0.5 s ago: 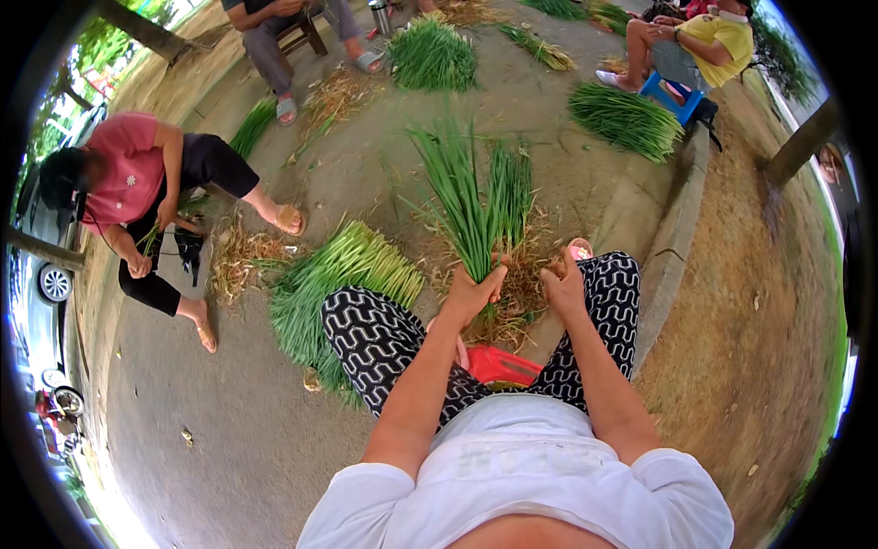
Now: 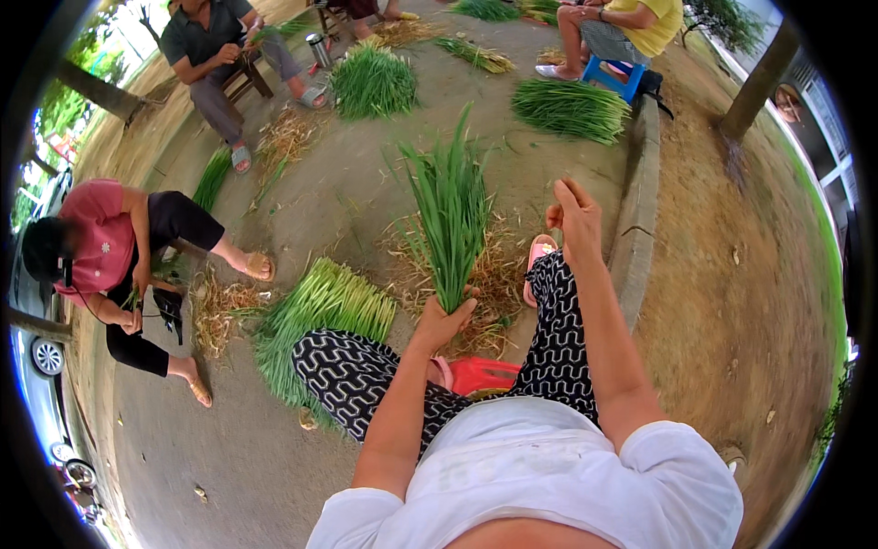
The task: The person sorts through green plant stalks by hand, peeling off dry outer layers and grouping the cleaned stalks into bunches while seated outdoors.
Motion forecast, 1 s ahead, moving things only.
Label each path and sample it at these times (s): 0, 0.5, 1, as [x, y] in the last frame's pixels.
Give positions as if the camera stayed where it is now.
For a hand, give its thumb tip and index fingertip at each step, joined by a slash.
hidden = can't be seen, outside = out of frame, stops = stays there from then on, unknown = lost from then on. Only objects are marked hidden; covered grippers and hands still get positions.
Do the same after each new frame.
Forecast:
bunch of green stalks: [450, 226] [469, 232] [473, 230]
right hand: [559, 184]/[554, 180] [555, 160]/[544, 172] [562, 168]/[552, 171]

